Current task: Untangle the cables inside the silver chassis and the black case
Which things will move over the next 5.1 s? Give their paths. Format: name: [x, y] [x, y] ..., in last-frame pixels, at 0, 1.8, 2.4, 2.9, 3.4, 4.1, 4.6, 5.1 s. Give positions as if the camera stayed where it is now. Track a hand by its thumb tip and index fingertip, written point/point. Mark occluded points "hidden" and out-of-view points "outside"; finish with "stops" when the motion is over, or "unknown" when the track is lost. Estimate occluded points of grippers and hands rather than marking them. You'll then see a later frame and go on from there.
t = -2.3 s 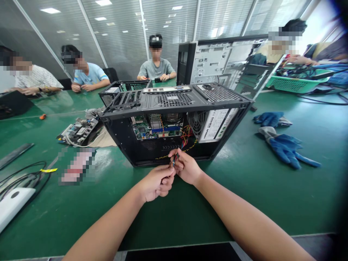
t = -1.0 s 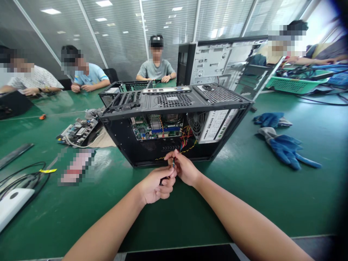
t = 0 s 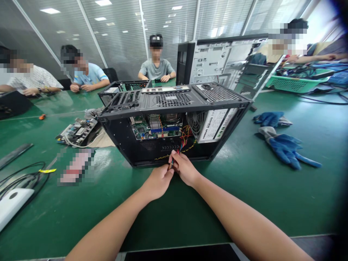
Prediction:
left hand: [174, 171]/[172, 177] [173, 169]/[170, 176] [169, 171]/[167, 172] [171, 167]/[168, 174] stops

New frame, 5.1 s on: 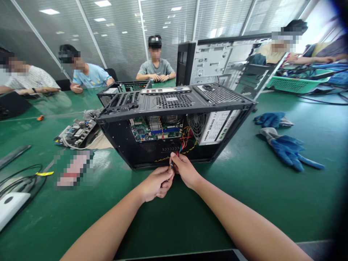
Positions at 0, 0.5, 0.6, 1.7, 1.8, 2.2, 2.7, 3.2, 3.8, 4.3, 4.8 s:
left hand: [174, 168]/[170, 178] [171, 173]/[170, 176] [172, 173]/[169, 178] [169, 174]/[167, 173] [169, 174]/[167, 174] [173, 172]/[171, 180] [171, 170]/[170, 178] [172, 170]/[171, 178] [172, 169]/[171, 177] [168, 172]/[167, 176] [170, 167]/[169, 177]

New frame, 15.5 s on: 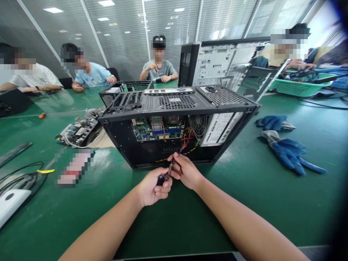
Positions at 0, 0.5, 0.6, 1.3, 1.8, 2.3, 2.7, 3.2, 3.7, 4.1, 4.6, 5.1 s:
left hand: [169, 170]/[176, 177] [169, 170]/[175, 178] [168, 170]/[175, 178] [171, 168]/[171, 178] [169, 170]/[170, 179] [170, 170]/[170, 179] [170, 170]/[170, 179] [170, 171]/[170, 179] [168, 171]/[167, 177] [172, 171]/[169, 180] [169, 171]/[174, 179] [173, 172]/[172, 180]

